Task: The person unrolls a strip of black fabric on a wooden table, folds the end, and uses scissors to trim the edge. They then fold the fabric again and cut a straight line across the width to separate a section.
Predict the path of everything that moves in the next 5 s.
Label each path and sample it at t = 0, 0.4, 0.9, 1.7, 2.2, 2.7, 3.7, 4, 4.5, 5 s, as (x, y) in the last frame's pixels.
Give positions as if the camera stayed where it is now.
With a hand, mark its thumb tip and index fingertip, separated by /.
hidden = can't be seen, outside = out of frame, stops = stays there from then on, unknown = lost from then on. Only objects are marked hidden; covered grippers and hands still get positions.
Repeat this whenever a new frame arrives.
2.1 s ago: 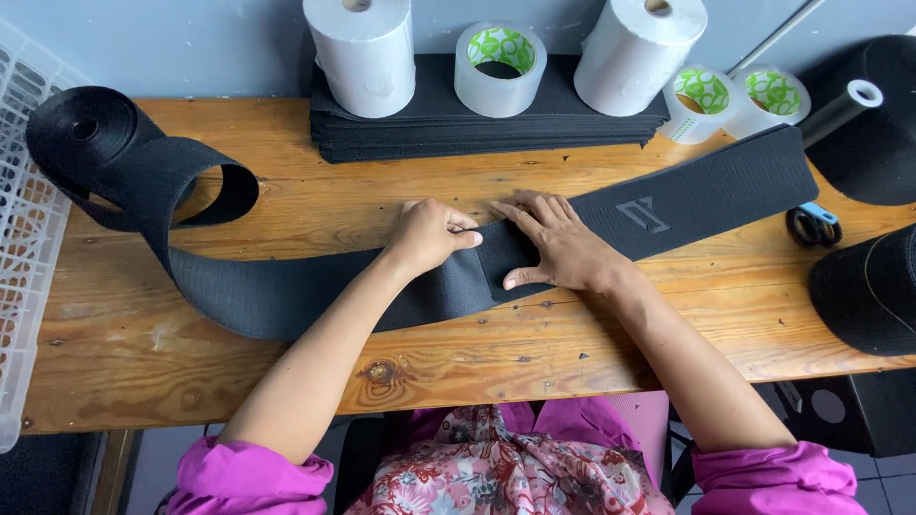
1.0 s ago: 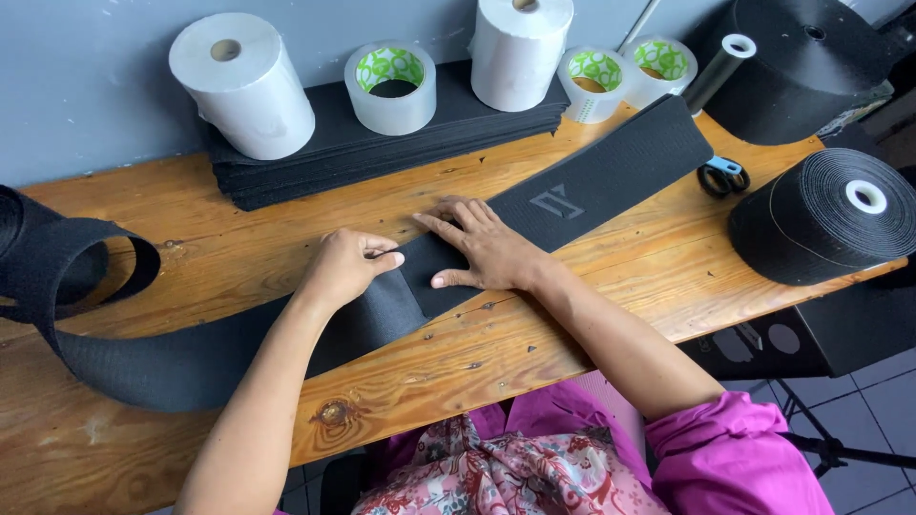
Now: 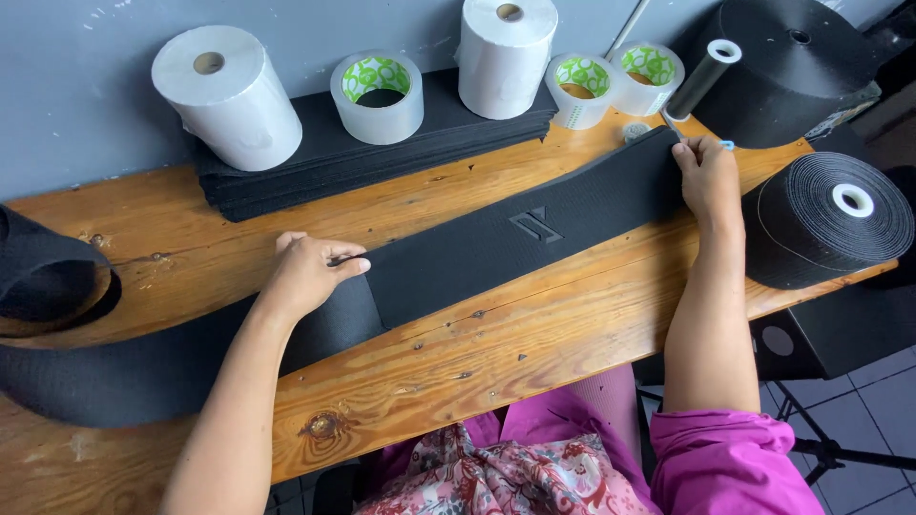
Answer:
black fabric panel with logo: (535, 225) (527, 218) (526, 214) (525, 216) (516, 226) (517, 225) (522, 219) (521, 219) (524, 223) (541, 223)
long black fabric strip, partly rolled: (93, 383) (91, 381) (89, 383) (92, 368) (90, 371) (93, 370) (101, 370) (102, 372) (98, 377) (115, 385)
small light-blue brush: (678, 139) (678, 139) (678, 139) (678, 139) (678, 139) (678, 139) (625, 124) (613, 123) stops
left hand: (365, 264)/(361, 250) (354, 259)/(355, 247) (351, 257)/(353, 243) (350, 253)/(349, 242) (342, 251)/(345, 235) (344, 253)/(345, 236) (353, 256)/(354, 239) (353, 255)/(354, 239) (352, 256)/(354, 241) (374, 264)/(375, 255)
right hand: (678, 142)/(677, 144) (683, 136)/(680, 143) (683, 135)/(681, 144) (671, 144)/(673, 149) (660, 160)/(659, 162) (653, 163)/(660, 157) (643, 152)/(620, 135) (649, 155)/(661, 148) (657, 161)/(673, 160) (666, 151)/(675, 148)

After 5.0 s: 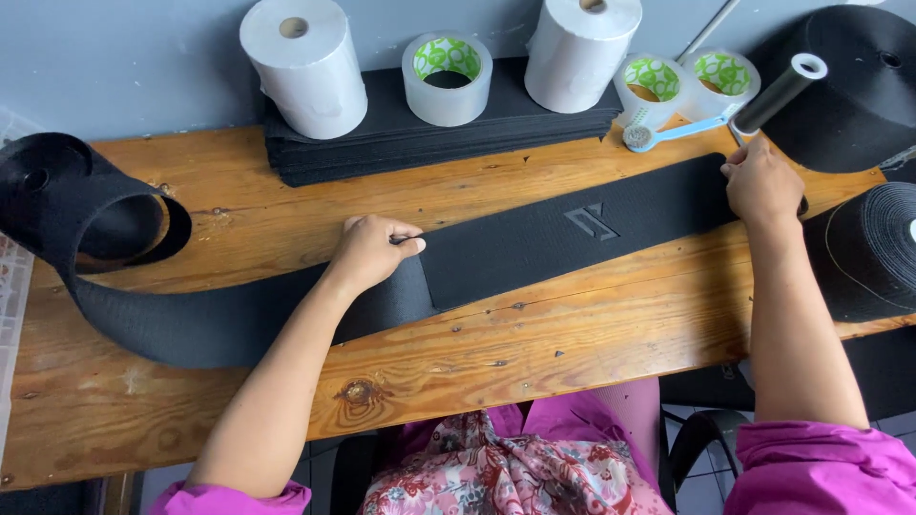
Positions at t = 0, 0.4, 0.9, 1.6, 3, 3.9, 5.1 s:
black fabric panel with logo: (590, 223) (590, 223) (590, 223) (588, 224) (567, 219) (567, 222) (560, 226)
long black fabric strip, partly rolled: (175, 326) (178, 332) (180, 336) (171, 339) (154, 313) (154, 317) (142, 328)
black-handled scissors: (744, 146) (744, 146) (744, 146) (744, 146) (744, 146) (744, 146) (775, 180)
left hand: (423, 244)/(423, 235) (424, 249)/(420, 238) (425, 249)/(420, 238) (425, 251)/(421, 244) (399, 237)/(397, 227) (398, 238)/(396, 229) (395, 244)/(395, 236)
right hand: (728, 165)/(739, 163) (730, 170)/(732, 164) (732, 167)/(734, 164) (727, 170)/(731, 166) (724, 186)/(710, 174) (720, 181)/(722, 173) (776, 204)/(809, 198)

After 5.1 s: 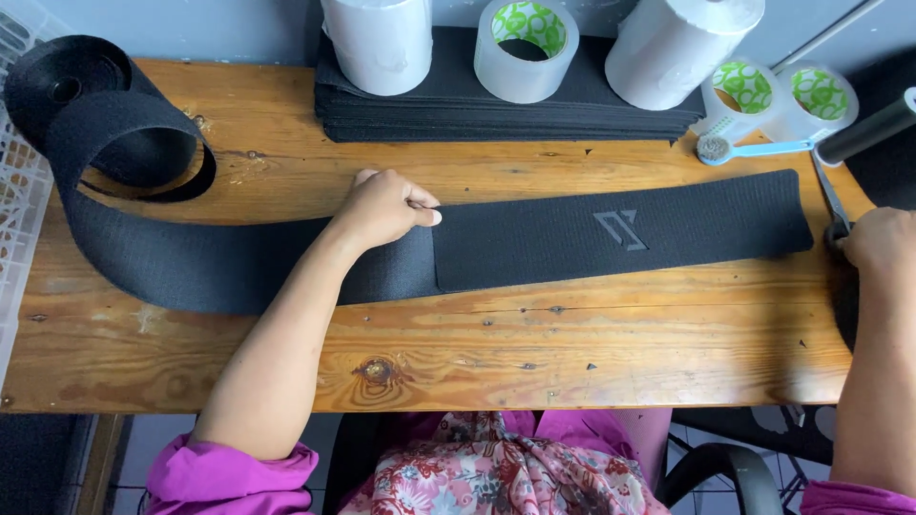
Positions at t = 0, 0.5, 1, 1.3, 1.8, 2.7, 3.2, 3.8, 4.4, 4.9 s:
black fabric panel with logo: (620, 230) (618, 235) (619, 228) (622, 229) (628, 230) (640, 248) (641, 259) (639, 266) (627, 247) (632, 249)
long black fabric strip, partly rolled: (172, 266) (173, 268) (189, 269) (197, 276) (204, 286) (210, 299) (211, 302) (214, 308) (217, 305) (222, 307)
black-handled scissors: (836, 215) (792, 235) (715, 270) (634, 308) (520, 410) (506, 395) (504, 385) (506, 375) (510, 365) (520, 367)
left hand: (440, 220)/(439, 211) (433, 223)/(438, 210) (435, 220)/(439, 209) (442, 221)/(442, 211) (450, 230)/(451, 221) (468, 247)/(467, 238) (472, 249)/(467, 249) (475, 253)/(467, 254) stops

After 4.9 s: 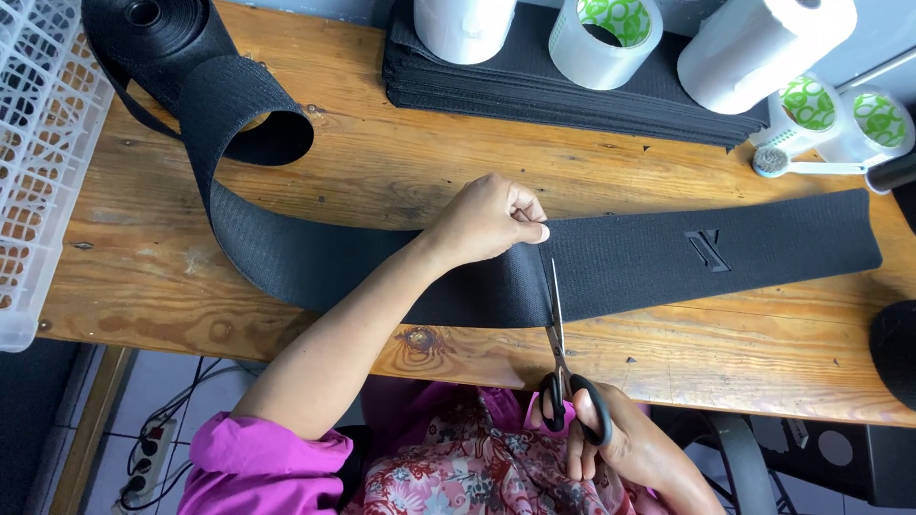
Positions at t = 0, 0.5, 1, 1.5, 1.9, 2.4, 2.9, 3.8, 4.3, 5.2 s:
black fabric panel with logo: (707, 250) (709, 252) (708, 251) (712, 259) (700, 251) (674, 242) (640, 216) (630, 214) stops
long black fabric strip, partly rolled: (283, 262) (282, 260) (284, 261) (284, 260) (257, 248) (232, 228) (214, 206) (226, 189) (218, 187) (215, 183)
black-handled scissors: (560, 358) (560, 362) (561, 359) (556, 360) (542, 351) (524, 366) (634, 309) stops
left hand: (544, 236)/(535, 239) (546, 238)/(537, 240) (546, 239)/(538, 241) (547, 239)/(539, 240) (519, 224)/(520, 219) (489, 207)/(491, 196) (454, 191)/(459, 177) (451, 180)/(450, 166) (449, 176)/(448, 161) (447, 171)/(445, 158)
right hand: (574, 397)/(546, 422) (578, 404)/(547, 425) (579, 399)/(549, 431) (575, 402)/(550, 432) (561, 375)/(535, 420) (537, 413)/(554, 429) (663, 345)/(681, 321) (819, 200)/(816, 232) (818, 204)/(811, 212) (816, 211)/(818, 223)

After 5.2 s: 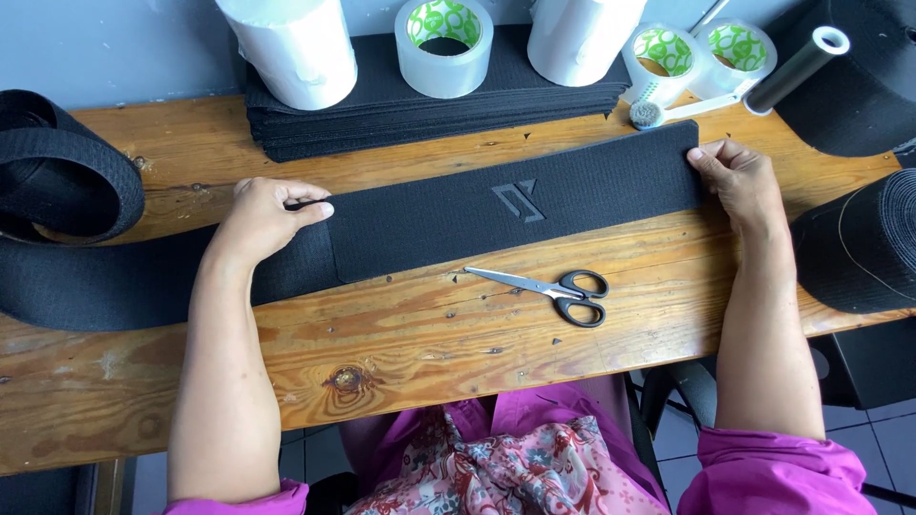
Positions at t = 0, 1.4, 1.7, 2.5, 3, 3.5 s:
black fabric panel with logo: (517, 202) (528, 195) (525, 200) (544, 200) stops
long black fabric strip, partly rolled: (89, 288) (92, 300) (89, 298) (117, 313) stops
left hand: (332, 210)/(330, 198) (340, 220)/(340, 205) (339, 219)/(336, 206) (364, 226)/(362, 215) stops
right hand: (692, 151)/(697, 161) (701, 137)/(711, 162) stops

